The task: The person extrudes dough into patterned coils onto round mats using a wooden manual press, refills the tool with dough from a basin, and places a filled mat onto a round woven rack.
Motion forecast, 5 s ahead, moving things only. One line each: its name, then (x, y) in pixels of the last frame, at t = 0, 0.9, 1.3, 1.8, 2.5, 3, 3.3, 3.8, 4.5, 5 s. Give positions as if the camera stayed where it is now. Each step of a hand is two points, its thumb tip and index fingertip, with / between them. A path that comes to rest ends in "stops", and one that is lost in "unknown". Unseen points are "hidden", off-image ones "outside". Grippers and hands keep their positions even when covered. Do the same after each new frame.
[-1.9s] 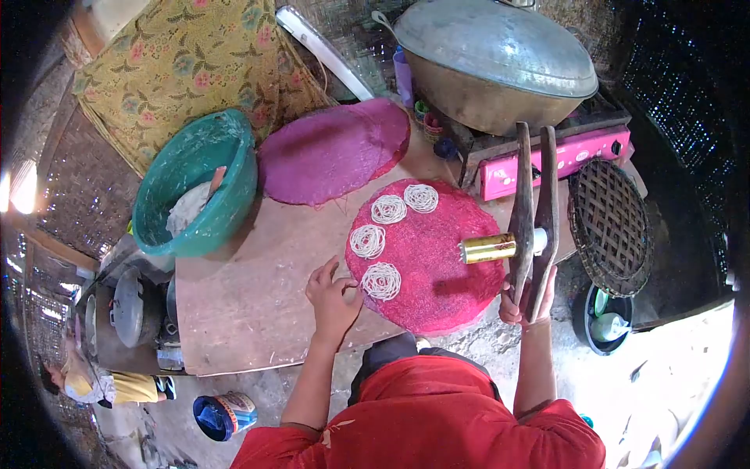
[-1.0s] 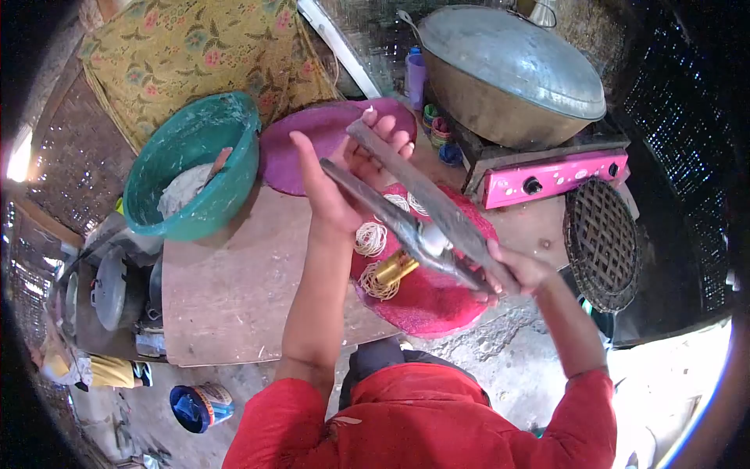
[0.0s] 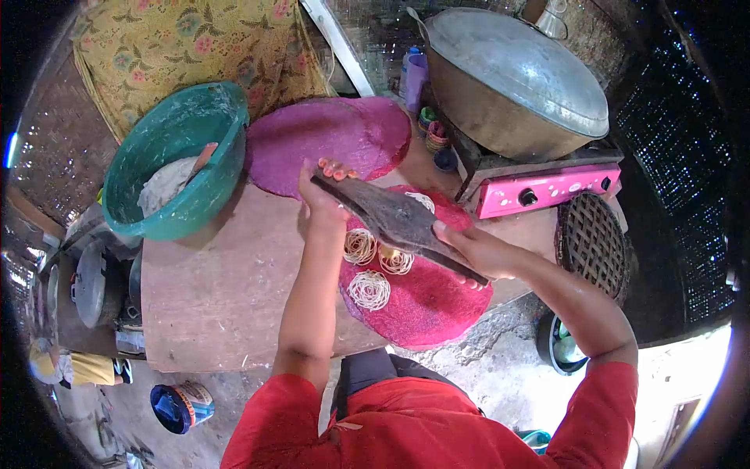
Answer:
wooden press handle with brass barrel: (393, 240) (431, 226) (447, 224) (446, 226) (380, 308) (387, 339) (233, 296) (23, 213) (37, 155) (36, 166)
wooden press handle with white plunger: (400, 219) (438, 208) (454, 206) (451, 208) (414, 281) (334, 359) (201, 261) (114, 112) (66, 172) (68, 158)
wooden-handled dough spatula: (202, 162) (202, 162) (202, 162) (202, 162) (202, 162) (202, 162) (202, 162) (202, 162) (88, 124) (125, 160)
left hand: (311, 159)/(319, 167) (364, 157)/(371, 163) (363, 149)/(377, 155) (366, 157)/(378, 164) (439, 313)/(427, 292) (383, 358)/(394, 337) (259, 330)/(269, 308) unknown
right hand: (439, 222)/(458, 271) (472, 209)/(487, 253) (490, 202)/(504, 249) (487, 210)/(499, 246) (489, 273)/(498, 283) (378, 372)/(325, 316) (164, 213)/(133, 176) (159, 60)/(147, 77) (112, 108)/(105, 111) (149, 140)/(148, 142)

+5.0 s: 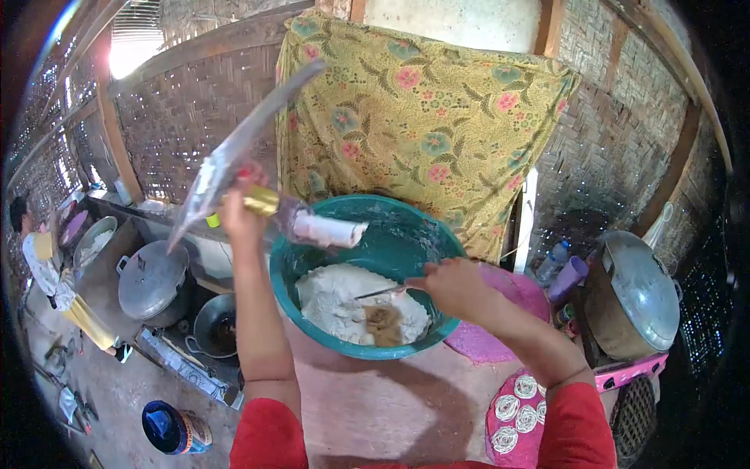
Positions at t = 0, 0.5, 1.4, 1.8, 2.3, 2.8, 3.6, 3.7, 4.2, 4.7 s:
wooden press handle with brass barrel: (220, 174) (338, 228) (339, 263) (319, 235) (298, 221) (214, 308) (219, 309) (232, 308) (331, 301) (373, 292)
wooden press handle with white plunger: (299, 223) (281, 224) (247, 225) (213, 260) (197, 280) hidden hidden hidden (218, 302) (245, 295)
wooden-handled dough spatula: (393, 290) (410, 285) (457, 271) (485, 282) (413, 304) (430, 351) (373, 315) (377, 326) (436, 354) (478, 309)
left hand: (249, 183)/(253, 171) (354, 214)/(345, 206) (343, 248)/(344, 236) (325, 232)/(314, 215) (309, 229)/(294, 198) (236, 296)/(199, 277) (207, 297)/(193, 288) (218, 296)/(207, 289) (325, 289)/(315, 280) (375, 291)/(362, 270)
right hand: (428, 285)/(415, 279) (376, 311)/(362, 298) (464, 267)/(462, 267) (477, 262)/(472, 262) (417, 297)/(403, 287) (396, 422)/(393, 413) (394, 312)/(387, 304) (389, 324)/(376, 320) (432, 347)/(437, 343) (466, 313)/(454, 302)

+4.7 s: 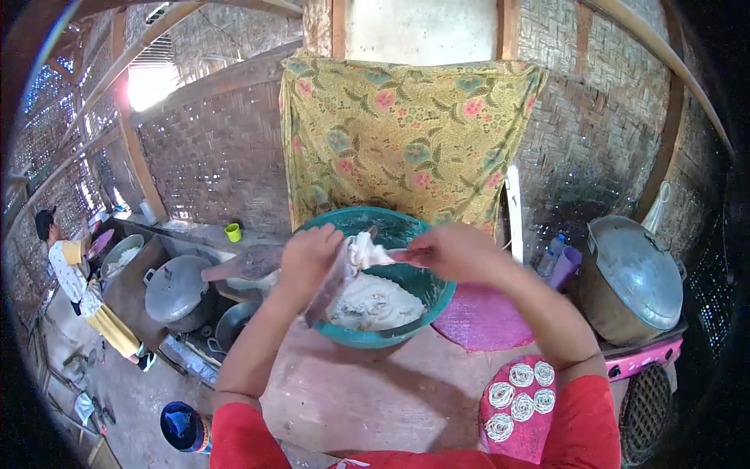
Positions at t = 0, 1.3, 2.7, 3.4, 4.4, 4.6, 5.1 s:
wooden press handle with brass barrel: (345, 263) (344, 255) (238, 240) (504, 438) (599, 442) (602, 443) (566, 435)
wooden press handle with white plunger: (252, 263) (252, 281) (299, 330) (599, 430) (641, 421) (635, 417) (602, 416)
wooden-handled dough spatula: (396, 254) (385, 247) (383, 304) (400, 302) stops
left hand: (347, 263)/(334, 246) (360, 261)/(336, 243) (249, 262)/(250, 248) (522, 455)/(523, 440) (609, 340)/(646, 349) (606, 353)/(631, 349) (575, 359)/(594, 355)
right hand: (413, 275)/(406, 269) (410, 263)/(408, 254) (371, 327)/(365, 311) (579, 457)/(606, 409) (634, 462)/(584, 468) (640, 449)/(591, 458) (615, 439)/(565, 460)

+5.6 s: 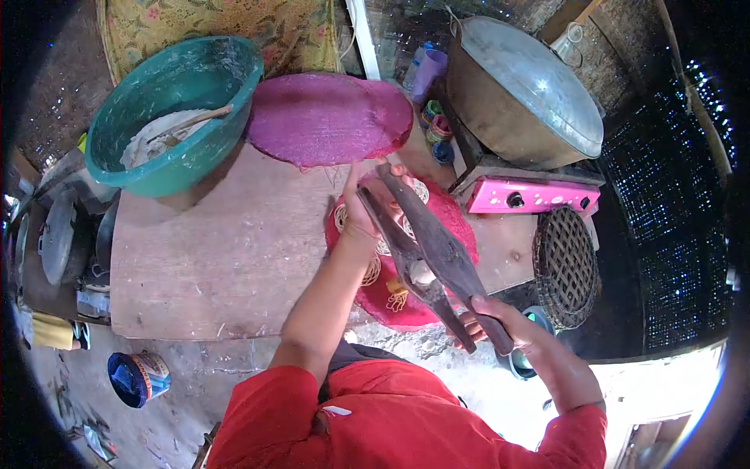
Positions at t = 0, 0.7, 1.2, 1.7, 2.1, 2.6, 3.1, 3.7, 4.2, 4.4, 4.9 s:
wooden press handle with brass barrel: (410, 267) (414, 288) (394, 287) (441, 252) (441, 248) (437, 251) (424, 246) (469, 282) (481, 283) (466, 284) (458, 280)
wooden press handle with white plunger: (443, 252) (444, 268) (410, 269) (466, 236) (463, 231) (457, 233) (436, 231) (482, 269) (494, 271) (481, 273) (469, 269)
left hand: (358, 157)/(380, 164) (344, 167)/(370, 175) (328, 174)/(346, 184) (379, 147)/(404, 156) (365, 142)/(392, 148) (360, 138)/(385, 144) (362, 144)/(379, 153) (421, 180)/(437, 192) (428, 172)/(441, 185) (414, 171)/(427, 182) (413, 173)/(422, 187)
right hand: (476, 297)/(454, 317) (486, 317)/(463, 337) (448, 310)/(439, 321) (505, 261)/(477, 286) (499, 259)/(485, 294) (501, 257)/(487, 294) (468, 258)/(462, 284) (514, 294)/(498, 326) (524, 297)/(511, 331) (514, 300)/(502, 334) (497, 294)/(484, 321)

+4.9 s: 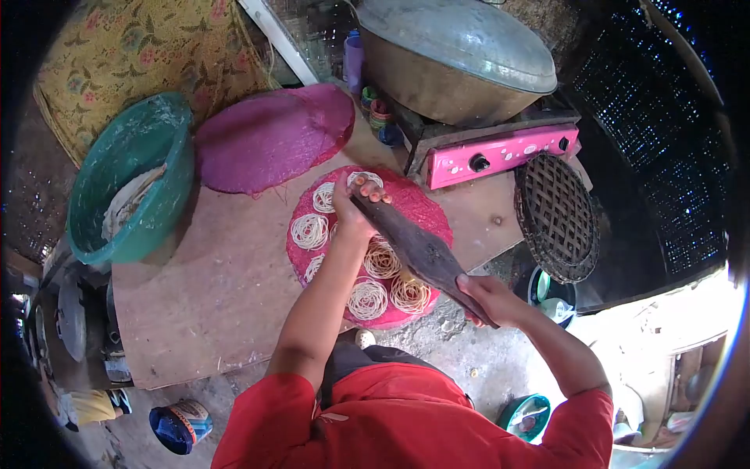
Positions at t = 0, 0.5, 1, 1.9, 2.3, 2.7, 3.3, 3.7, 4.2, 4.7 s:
wooden press handle with brass barrel: (417, 269) (449, 246) (456, 237) (437, 235) (438, 208) (448, 205) (447, 208) (455, 209) (455, 203) (464, 195)
wooden press handle with white plunger: (427, 254) (458, 232) (464, 222) (444, 222) (444, 196) (452, 191) (453, 195) (462, 196) (463, 191) (473, 184)
left hand: (346, 171)/(357, 183) (376, 161)/(387, 172) (373, 148)/(386, 157) (356, 144)/(365, 159) (359, 138)/(367, 144) (354, 135)/(362, 141) (370, 139)/(374, 146) (383, 143)/(406, 150) (435, 187)/(440, 224) (425, 199)/(411, 191)
right hand: (462, 275)/(461, 304) (493, 244)/(496, 284) (502, 235)/(509, 278) (482, 232)/(482, 272) (475, 197)/(490, 240) (486, 190)/(502, 234) (486, 202)/(495, 231) (500, 210)/(501, 239) (500, 209)/(498, 234) (509, 209)/(504, 228)

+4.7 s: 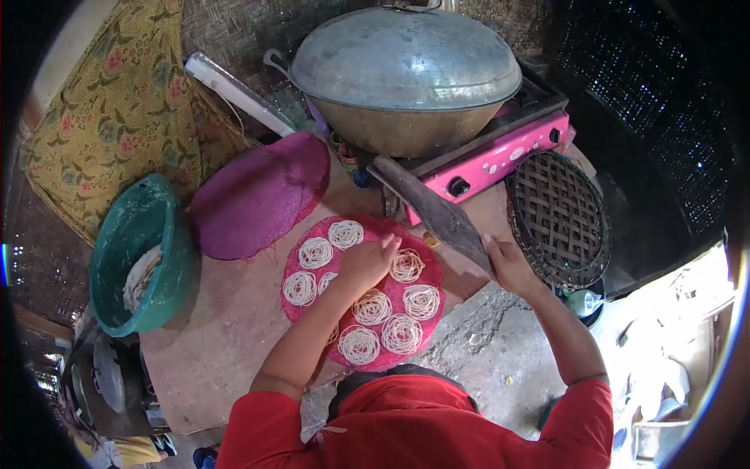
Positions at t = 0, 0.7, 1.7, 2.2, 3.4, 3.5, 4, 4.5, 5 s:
wooden press handle with brass barrel: (438, 232) (365, 374) (92, 393) (87, 421) (62, 347) (65, 330) (69, 294) (55, 288) (51, 292)
wooden press handle with white plunger: (445, 218) (374, 382) (98, 276) (94, 398) (65, 379) (63, 377) (63, 353) (60, 356) (69, 372)
wooden-handled dough spatula: (148, 265) (148, 265) (148, 265) (115, 282) (91, 280) (76, 277) (64, 276) (45, 271) (34, 262)
left hand: (396, 246)/(385, 237) (381, 404)/(392, 389) (92, 376)/(84, 363) (85, 406)/(82, 404) (66, 341)/(59, 341) (66, 325)/(59, 323) (74, 298)/(60, 283) (60, 286)/(52, 287) (56, 285)/(49, 281)
right hand: (487, 239)/(488, 257) (380, 321)/(401, 330) (91, 185)/(90, 202) (118, 274)/(120, 264) (90, 277)/(97, 273) (73, 273)/(84, 273) (71, 286)/(62, 284) (52, 262)/(46, 260) (52, 263)/(41, 258)

